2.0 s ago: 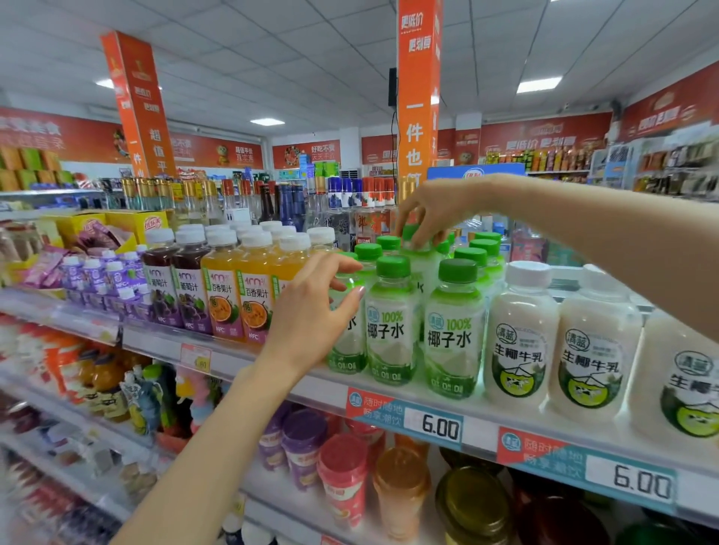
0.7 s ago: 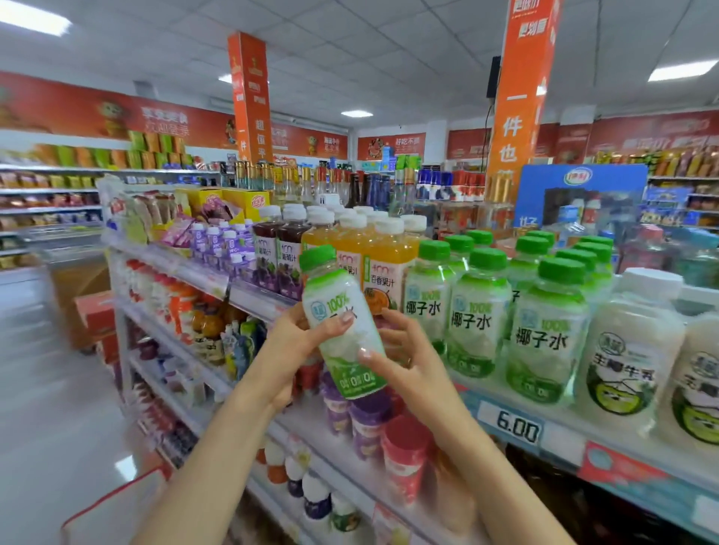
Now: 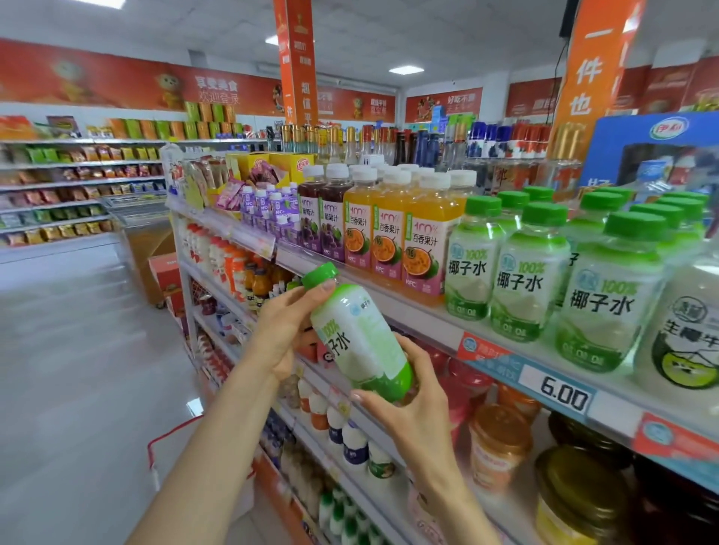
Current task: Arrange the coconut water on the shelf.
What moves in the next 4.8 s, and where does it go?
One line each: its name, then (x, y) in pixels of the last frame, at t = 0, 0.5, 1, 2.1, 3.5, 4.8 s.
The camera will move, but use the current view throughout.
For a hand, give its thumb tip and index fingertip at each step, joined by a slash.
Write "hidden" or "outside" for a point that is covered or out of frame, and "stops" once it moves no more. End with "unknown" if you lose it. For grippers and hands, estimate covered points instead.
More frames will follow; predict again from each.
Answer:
green-capped coconut water bottle: (357, 335) (350, 348) (349, 339) (384, 319) hidden (572, 233)
left hand: (331, 286)/(337, 285) (325, 293)/(342, 311) (313, 282)/(324, 292) (389, 308)/(371, 267) unknown
right hand: (345, 396)/(386, 332) (359, 390)/(376, 335) (385, 384)/(386, 328) (348, 355)/(402, 305) unknown

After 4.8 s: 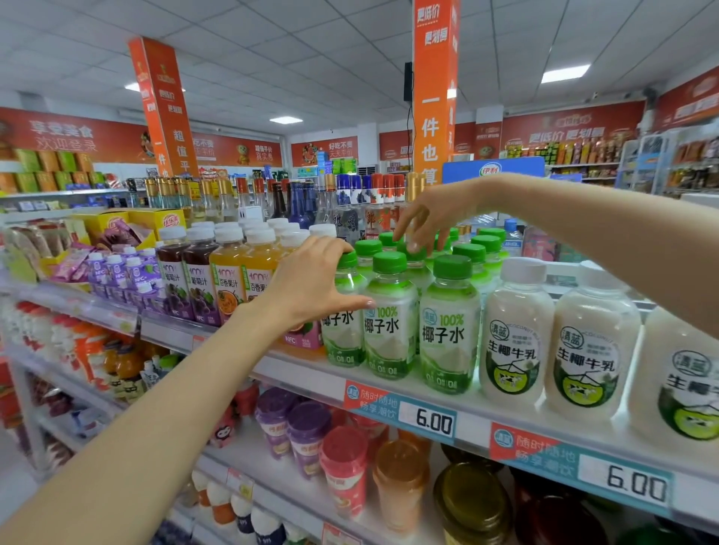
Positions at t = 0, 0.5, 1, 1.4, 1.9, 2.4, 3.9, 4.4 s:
green-capped coconut water bottle: hidden (436, 251) (435, 197) (393, 139) (268, 289) (193, 385) (247, 360) (329, 334)
left hand: (379, 299)/(356, 240) (381, 295)/(359, 243) (382, 296)/(357, 244) (370, 233)/(344, 210) (334, 284)/(276, 255) (244, 378)/(273, 330) (308, 355)/(244, 314) (301, 321)/(302, 300)
right hand: (410, 246)/(394, 240) (432, 249)/(426, 243) (430, 155)/(417, 146) (385, 71)/(374, 56) (259, 202)/(263, 189) (248, 263)/(228, 247) (255, 277)/(271, 263) (312, 243)/(305, 230)

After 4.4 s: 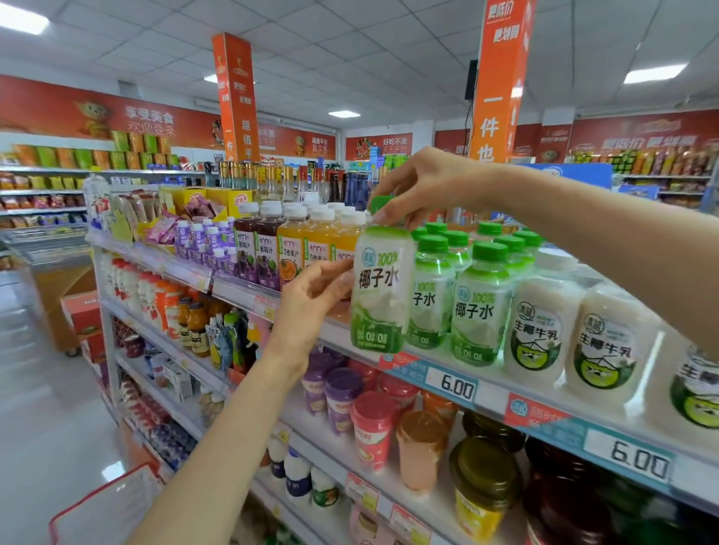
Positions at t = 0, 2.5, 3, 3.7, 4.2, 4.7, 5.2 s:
green-capped coconut water bottle: (382, 279) (476, 238) (476, 238) (476, 238) (476, 238) hidden hidden
green-capped coconut water bottle: hidden hidden hidden (487, 135) (422, 196) (363, 285) (347, 361)
left hand: (357, 276)/(357, 263) (443, 254)/(443, 227) (444, 251)/(445, 224) (443, 251)/(440, 223) (440, 193)/(416, 175) (382, 290)/(353, 261) (356, 357)/(335, 320)

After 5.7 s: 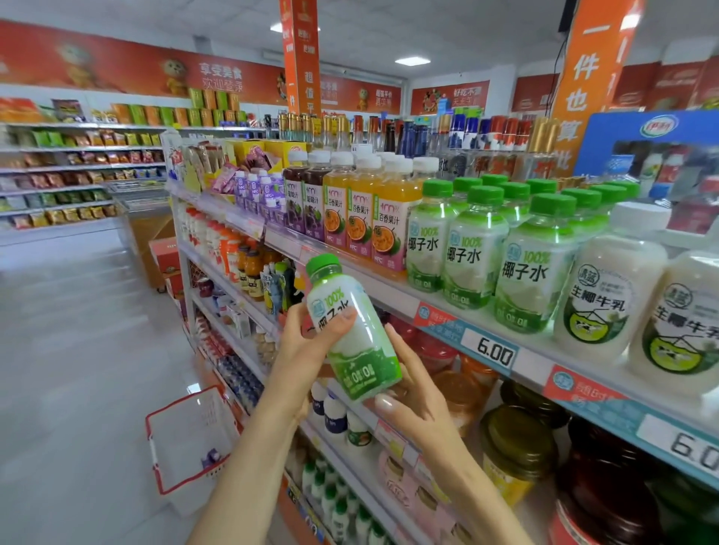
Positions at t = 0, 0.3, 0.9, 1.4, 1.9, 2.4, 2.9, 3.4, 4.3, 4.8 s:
green-capped coconut water bottle: (351, 329) (363, 331) (341, 333) (330, 331) (342, 340) (363, 322) (373, 301) (511, 95) (552, 172) hidden
left hand: (351, 313)/(335, 296) (341, 306)/(336, 303) (333, 292)/(337, 308) (336, 295)/(326, 301) (381, 340)/(343, 308) (364, 373)/(355, 324) (370, 353)/(367, 311) (440, 209)/(440, 180) (488, 197)/(499, 178) (487, 198)/(495, 180)
right hand: (367, 398)/(381, 325) (367, 377)/(374, 337) (361, 367)/(373, 336) (375, 349)/(363, 337) (342, 294)/(343, 295) (369, 263)/(368, 272) (366, 240)/(379, 235) (513, 14)/outside (546, 145)/(543, 130) (545, 174)/(532, 173)

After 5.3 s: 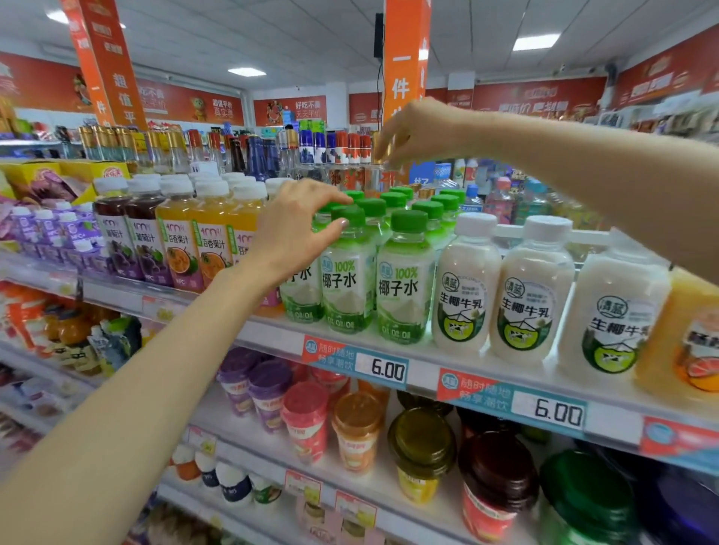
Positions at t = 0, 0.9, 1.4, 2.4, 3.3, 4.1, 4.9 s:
green-capped coconut water bottle: (406, 279) (405, 251) (345, 311) (256, 363) (266, 383) (243, 381) (260, 364)
left hand: (347, 216)/(350, 195) (389, 291)/(357, 246) (381, 347)/(339, 300) (225, 385)/(232, 380) (224, 345)/(270, 350) (273, 371)/(231, 337) (285, 375)/(258, 339)
right hand: (387, 164)/(376, 160) (388, 199)/(376, 177) (331, 222)/(326, 212) (276, 433)/(276, 373) (281, 423)/(284, 380) (295, 431)/(283, 379) (289, 407)/(276, 408)

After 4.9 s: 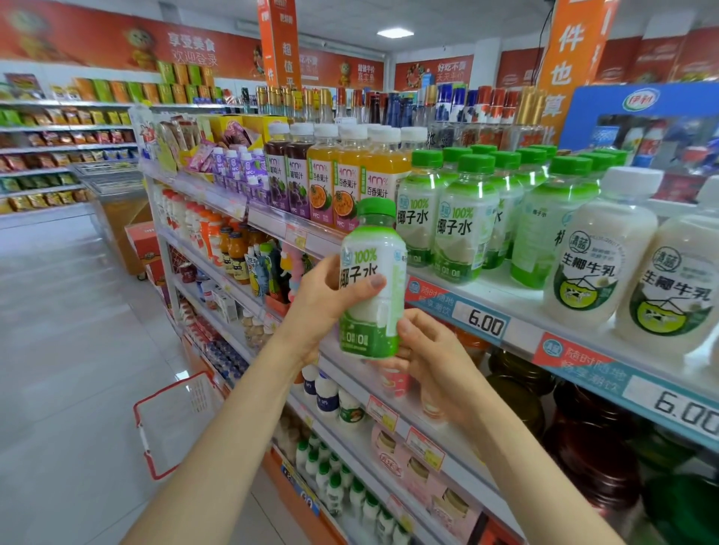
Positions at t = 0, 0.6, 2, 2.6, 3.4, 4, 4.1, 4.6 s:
green-capped coconut water bottle: (372, 280) (381, 297) (522, 230) stops
green-capped coconut water bottle: (548, 225) (548, 225) (548, 225) (548, 225) (587, 192) outside outside (580, 129)
left hand: (394, 285)/(373, 261) (395, 306)/(375, 266) (449, 221)/(455, 207) (562, 136)/(555, 118) (590, 158)/(579, 147) outside outside (482, 28)/(474, 31)
right hand: (390, 317)/(378, 322) (417, 248)/(415, 231) (516, 185)/(512, 158) (597, 112)/(602, 100) (614, 161)/(614, 157) (613, 158)/(616, 154) (614, 154)/(615, 150) (514, 205)/(490, 174)

